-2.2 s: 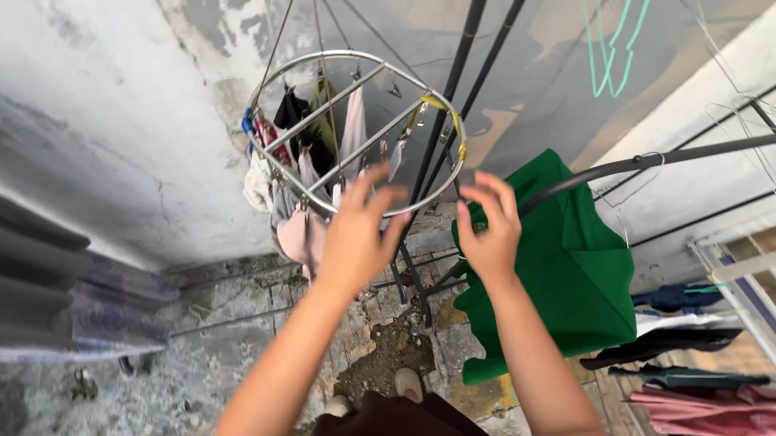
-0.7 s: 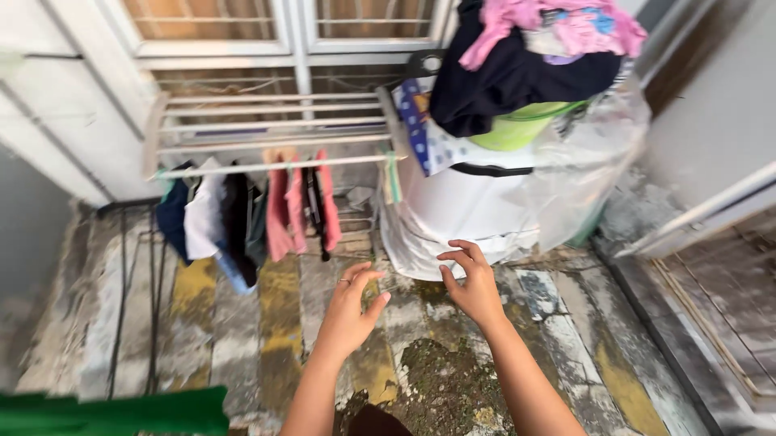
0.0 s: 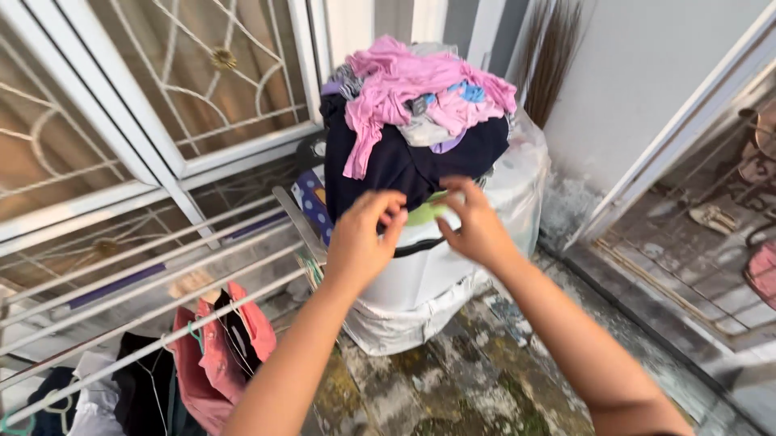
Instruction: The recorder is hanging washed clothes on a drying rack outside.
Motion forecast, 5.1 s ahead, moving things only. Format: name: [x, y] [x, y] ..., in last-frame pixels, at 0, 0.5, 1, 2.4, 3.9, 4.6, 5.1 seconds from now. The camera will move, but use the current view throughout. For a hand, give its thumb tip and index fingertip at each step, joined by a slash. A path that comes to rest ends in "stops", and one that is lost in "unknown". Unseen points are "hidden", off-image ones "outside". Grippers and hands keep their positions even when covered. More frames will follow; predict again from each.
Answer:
pink printed child's T-shirt: [400, 75] [410, 64] [393, 45] [238, 379] outside outside outside
left hand: [406, 208]/[402, 196] [413, 106]/[375, 99] [366, 48]/[360, 53] [227, 432]/[225, 427] outside outside outside
right hand: [441, 215]/[437, 199] [449, 92]/[451, 53] [457, 14]/[460, 11] [191, 334]/[180, 363] outside outside outside

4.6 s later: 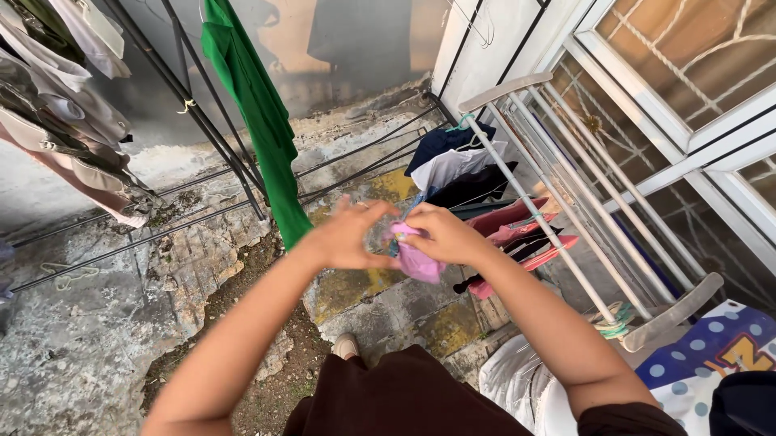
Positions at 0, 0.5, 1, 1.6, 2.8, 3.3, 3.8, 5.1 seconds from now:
pink printed child's T-shirt: [416, 254] [401, 249] [371, 231] [369, 226] [390, 186] [390, 163] [365, 156] [379, 177]
left hand: [389, 269]/[396, 213] [388, 233]/[398, 225] [368, 216]/[368, 214] [366, 205]/[371, 199] [385, 153]/[388, 144] [365, 150]/[362, 139] [356, 150]/[361, 140] [363, 156]/[360, 153]
right hand: [407, 243]/[406, 232] [418, 240]/[416, 226] [410, 202]/[399, 200] [391, 203]/[393, 199] [419, 151]/[401, 178] [450, 140]/[440, 130] [453, 161]/[450, 147] [403, 166]/[403, 166]

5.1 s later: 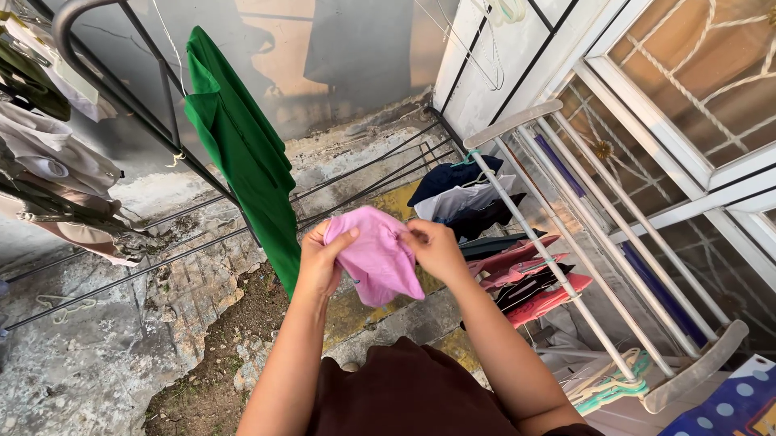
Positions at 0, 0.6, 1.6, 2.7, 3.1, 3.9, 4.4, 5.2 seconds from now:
pink printed child's T-shirt: [375, 253] [374, 257] [379, 240] [401, 250] [339, 269] [377, 237] [302, 249] [390, 258]
left hand: [357, 235]/[353, 230] [347, 241]/[343, 230] [345, 249]/[332, 217] [373, 243]/[383, 239] [372, 231]/[382, 239] [330, 227]/[339, 221] [369, 221]/[367, 197] [360, 240]/[349, 227]
right hand: [401, 236]/[401, 234] [419, 228]/[407, 232] [454, 214]/[460, 208] [421, 195]/[431, 188] [398, 253]/[389, 252] [441, 207]/[424, 187] [374, 275]/[381, 238] [410, 220]/[394, 209]

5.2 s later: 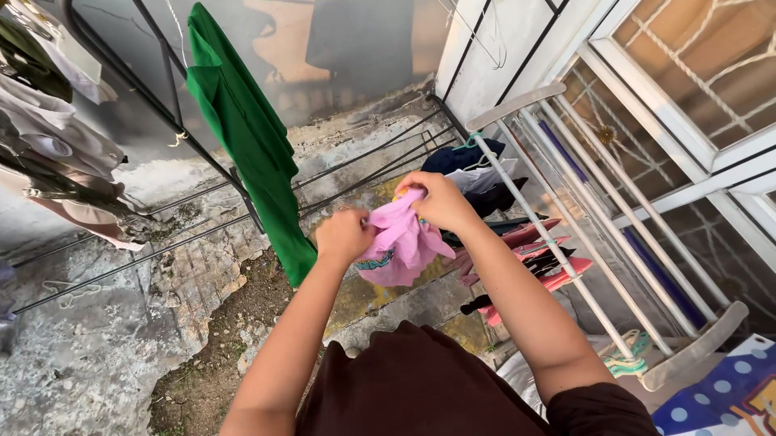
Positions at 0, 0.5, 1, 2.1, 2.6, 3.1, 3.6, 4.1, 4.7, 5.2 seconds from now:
pink printed child's T-shirt: [399, 240] [402, 151] [409, 281] [527, 299] [541, 301] [538, 302] [529, 309] [558, 309] [527, 271] [493, 276]
white plastic hanger: hidden hidden hidden [616, 400] [616, 400] [612, 391] [616, 403] [766, 337] [572, 247] [517, 258]
left hand: [369, 222]/[358, 210] [336, 162]/[339, 142] [375, 229]/[379, 225] [531, 274]/[526, 273] [537, 281]/[531, 276] [538, 280]/[529, 278] [538, 275]/[534, 275] [587, 264]/[581, 266] [541, 201]/[537, 197] [476, 210]/[477, 213]
right hand: [419, 202]/[403, 191] [465, 141]/[471, 110] [466, 246]/[466, 239] [628, 391]/[630, 399] [635, 383]/[636, 388] [638, 389]/[637, 395] [632, 406]/[634, 416] [763, 415]/[758, 418] [602, 315]/[604, 309] [575, 292]/[572, 286]

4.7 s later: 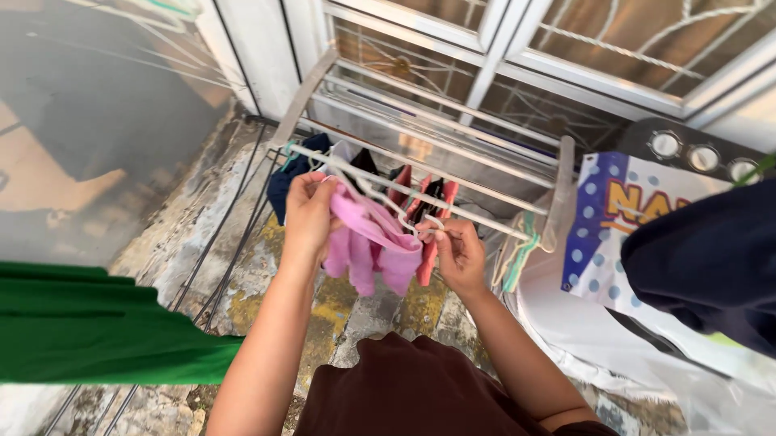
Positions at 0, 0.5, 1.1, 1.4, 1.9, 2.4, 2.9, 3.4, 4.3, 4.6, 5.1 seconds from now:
pink printed child's T-shirt: [369, 242] [340, 272] [335, 277] [352, 273] [346, 267] [371, 250] [387, 270] [377, 274] [491, 315] [501, 321] [463, 247]
white plastic hanger: [378, 201] [345, 243] [346, 243] [357, 235] [359, 226] [346, 222] [380, 230] [392, 250] [504, 297] [507, 296] [480, 234]
left hand: [331, 181]/[328, 178] [291, 228]/[295, 228] [321, 237]/[317, 224] [344, 243]/[344, 236] [349, 232]/[344, 229] [316, 234]/[314, 229] [351, 240]/[348, 234] [379, 254]/[372, 249] [388, 250]/[390, 239] [424, 256]/[428, 246] [400, 271]/[401, 262]
right hand: [439, 233]/[437, 227] [411, 230]/[406, 228] [391, 223]/[389, 222] [407, 216]/[409, 215] [398, 229]/[394, 207] [438, 238]/[435, 211] [452, 229]/[447, 221] [409, 259]/[401, 230] [519, 281]/[518, 285] [512, 280]/[514, 283] [485, 228]/[485, 227]

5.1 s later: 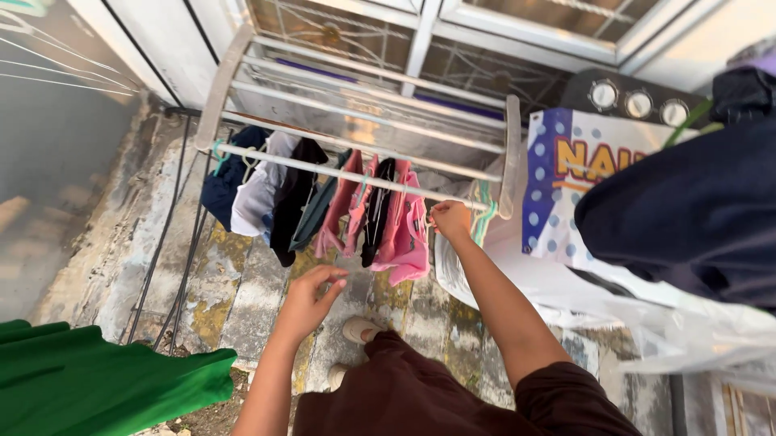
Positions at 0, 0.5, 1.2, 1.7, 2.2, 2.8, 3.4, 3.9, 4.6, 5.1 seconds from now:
pink printed child's T-shirt: [410, 240] [414, 218] [421, 232] stops
white plastic hanger: [424, 225] [422, 199] [428, 206] [428, 206] hidden hidden hidden hidden hidden hidden
left hand: [345, 284]/[345, 273] [333, 277]/[332, 266] [355, 264]/[355, 254] [377, 250]/[379, 236] [492, 272]/[502, 259] outside outside outside outside [761, 206]/outside
right hand: [432, 211]/[432, 210] [429, 193]/[432, 186] [489, 228]/[477, 205] [474, 229]/[476, 206] [572, 264]/[579, 238] outside outside outside outside outside

